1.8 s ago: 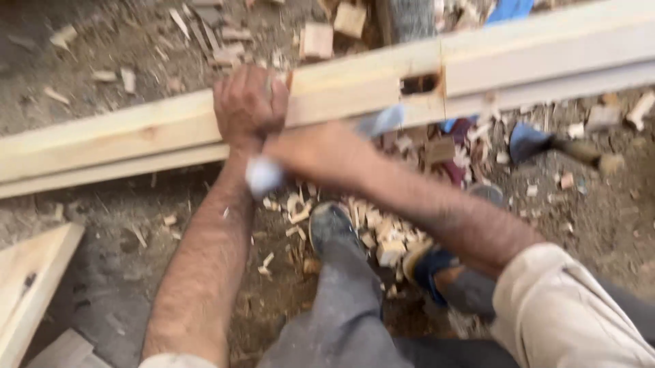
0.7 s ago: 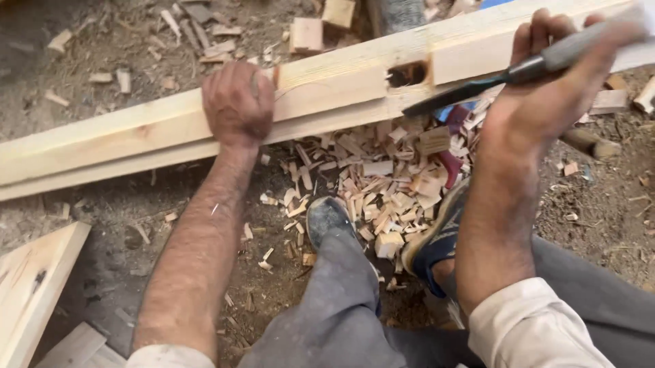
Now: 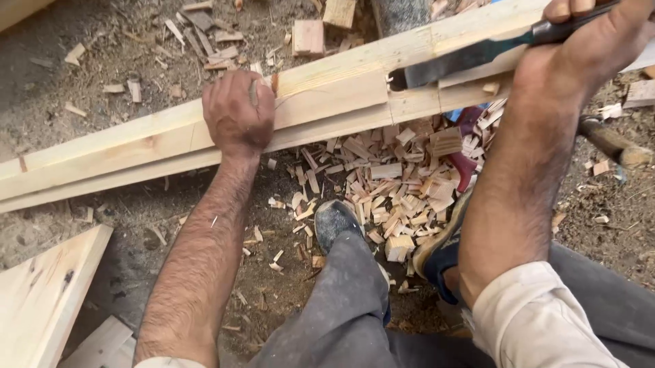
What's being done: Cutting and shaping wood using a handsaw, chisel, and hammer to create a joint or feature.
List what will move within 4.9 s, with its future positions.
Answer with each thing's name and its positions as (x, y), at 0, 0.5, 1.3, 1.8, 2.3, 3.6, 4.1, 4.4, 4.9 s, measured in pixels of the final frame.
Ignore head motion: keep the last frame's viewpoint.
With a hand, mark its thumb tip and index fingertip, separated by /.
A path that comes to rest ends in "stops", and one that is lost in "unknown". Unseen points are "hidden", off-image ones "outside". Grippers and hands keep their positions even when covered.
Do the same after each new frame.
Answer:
long pale wooden beam: (302, 104) (303, 106) (302, 106) (302, 115) (286, 69) (223, 109) (286, 146) (276, 128) (269, 141)
chisel with gray handle: (527, 39) (506, 44) (424, 177) (366, 182) (454, 224) stops
left hand: (256, 82)/(255, 86) (255, 83)/(254, 87) (259, 85)/(257, 87) (240, 101)/(232, 115) (225, 149)/(185, 136) (165, 187)/(131, 171) (152, 227)/(130, 203) (96, 214)/(103, 198) (347, 115)/(325, 81)
right hand: outside outside (397, 149)/(403, 144) (343, 179)/(358, 153) (379, 184)/(388, 153) (475, 118)/(501, 18) (432, 99)/(474, 76) (370, 105)/(416, 82) (493, 161)/(506, 158)

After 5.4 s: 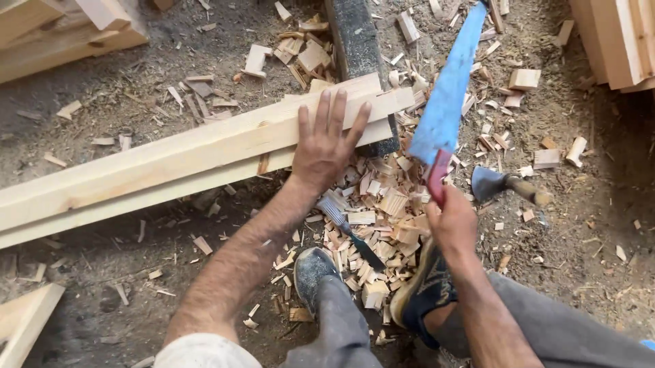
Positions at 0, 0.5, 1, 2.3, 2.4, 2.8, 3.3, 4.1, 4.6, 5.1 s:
long pale wooden beam: (194, 158) (185, 147) (178, 140) (171, 93) (176, 98) (198, 103) (192, 146) (199, 177) (211, 173) (216, 170)
blue handsaw with red handle: (443, 112) (463, 82) (390, 97) (389, 72) (385, 61) (444, 252) (452, 158) (442, 171) stops
adze hammer with wooden handle: (509, 185) (509, 185) (509, 185) (509, 185) (509, 185) (509, 185) (509, 185) (487, 205) (428, 186) (461, 175)
left hand: (340, 124)/(368, 101) (348, 125)/(342, 59) (346, 119)/(339, 53) (329, 25)/(278, 10) (329, 26)/(280, 11) (332, 34)/(291, 20) (345, 116)/(312, 92) (322, 155)/(318, 118) (326, 150)/(316, 122) (329, 150)/(318, 119)
right hand: (432, 202)/(439, 197) (479, 163)/(451, 174) (422, 168)/(411, 190) (411, 137)/(401, 166) (403, 118)/(398, 148) (479, 328)/(468, 342) (435, 242)/(437, 244) (494, 197)/(481, 195) (424, 209)/(407, 214) (456, 196)/(433, 199)

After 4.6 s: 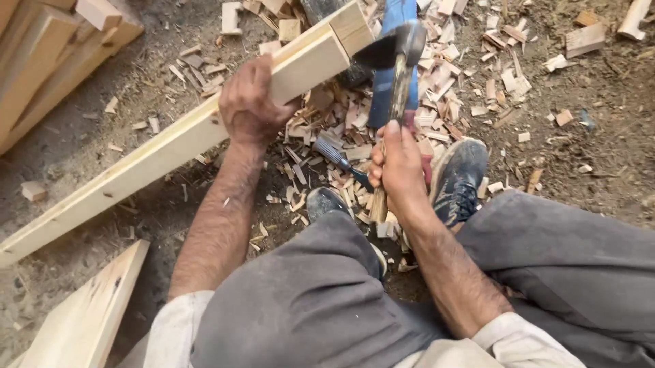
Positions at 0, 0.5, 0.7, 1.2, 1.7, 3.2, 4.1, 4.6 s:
long pale wooden beam: (179, 143) (181, 139) (185, 138) (179, 135) (178, 141) (200, 152) stops
adze hammer with wooden handle: (397, 97) (423, 68) (490, 60) (402, 68) (383, 72) (444, 79) (472, 94) (463, 97)
left hand: (292, 86)/(266, 59) (294, 86)/(264, 55) (291, 86)/(263, 55) (290, 82)/(263, 54) (291, 82)/(260, 55) (316, 132)/(278, 70) stops
right hand: (398, 125)/(384, 135) (425, 101)/(403, 111) (437, 99)/(414, 107) (412, 102)/(389, 113) (398, 104)/(379, 115) (461, 106)/(429, 119) (507, 94)/(468, 105) (464, 102)/(439, 112)

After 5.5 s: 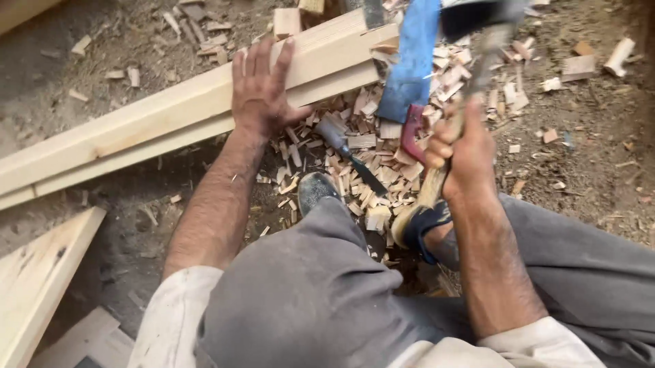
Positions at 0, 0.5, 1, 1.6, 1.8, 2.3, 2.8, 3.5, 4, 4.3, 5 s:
long pale wooden beam: (194, 112) (191, 112) (176, 111) (148, 89) (145, 88) (143, 85) (153, 60) (177, 34) (170, 42) (177, 45) (170, 59)
blue handsaw with red handle: (410, 67) (410, 67) (410, 67) outside (413, 1) (353, 2) (483, 114) (401, 19) stops
adze hammer with wooden handle: (479, 77) (525, 84) (538, 11) (538, 11) (538, 11) (538, 11) (538, 11) (538, 11) outside outside outside
left hand: (312, 108)/(288, 35) (311, 105)/(284, 36) (306, 87)/(299, 47) (280, 61)/outside (281, 61)/outside (284, 55)/outside (274, 40)/outside (280, 13)/outside (285, 28)/outside (279, 19)/outside (297, 39)/outside
right hand: (477, 98)/(446, 112) (527, 87)/(503, 95) (386, 150)/(410, 139) (456, 95)/(445, 102) (434, 101)/(407, 123) (395, 80)/(387, 121) (461, 229)/(462, 228) outside unknown

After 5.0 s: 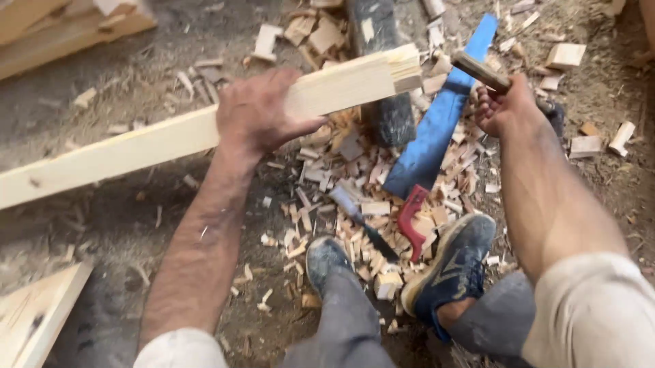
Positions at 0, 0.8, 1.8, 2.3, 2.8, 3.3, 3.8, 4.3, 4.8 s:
long pale wooden beam: (200, 131) (158, 147) (167, 141) (164, 144) (159, 139) (154, 141) (163, 138) (169, 131) (162, 137)
adze hammer with wooden handle: (512, 90) (458, 135) (434, 126) (422, 131) (414, 126) (439, 118) (437, 111) (377, 124) (416, 132)
left hand: (322, 120)/(291, 79) (291, 143)/(292, 78) (287, 141)/(287, 76) (278, 142)/(284, 76) (281, 139)/(283, 81) stops
right hand: (505, 76)/(491, 84) (430, 154)/(407, 162) (434, 148)/(406, 156) (406, 150)/(383, 158) (403, 149)/(376, 157) (425, 143)/(397, 152) (427, 136)/(404, 153) (360, 160)/(351, 171) (411, 143)/(384, 143)

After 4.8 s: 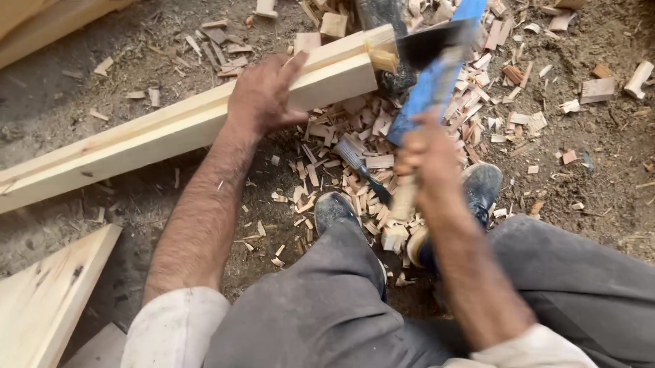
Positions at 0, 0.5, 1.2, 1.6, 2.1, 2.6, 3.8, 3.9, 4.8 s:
long pale wooden beam: (189, 123) (190, 118) (212, 102) (195, 111) (187, 112) (193, 115) (197, 95) (201, 105) (188, 101)
blue handsaw with red handle: (425, 92) (425, 92) (425, 92) (425, 92) (443, 70) (473, 84) (409, 102) (421, 142) (488, 141)
adze hammer with wooden handle: (438, 94) (405, 96) (584, 128) (556, 120) stops
left hand: (304, 115)/(302, 48) (303, 112)/(301, 45) (304, 98)/(285, 47) (302, 88)/(277, 53) (324, 76)/(290, 41) (321, 74)/(284, 37) (318, 63)/(281, 21) (313, 58)/(278, 14) (313, 55)/(277, 3)
right hand: (433, 109)/(404, 111) (391, 117)/(374, 132) (595, 119)/(570, 120) (400, 188)/(424, 175) (423, 163)/(445, 160) (448, 197)/(449, 194) (421, 188)/(424, 188) (440, 256)/(442, 253) (464, 250)/(463, 271)

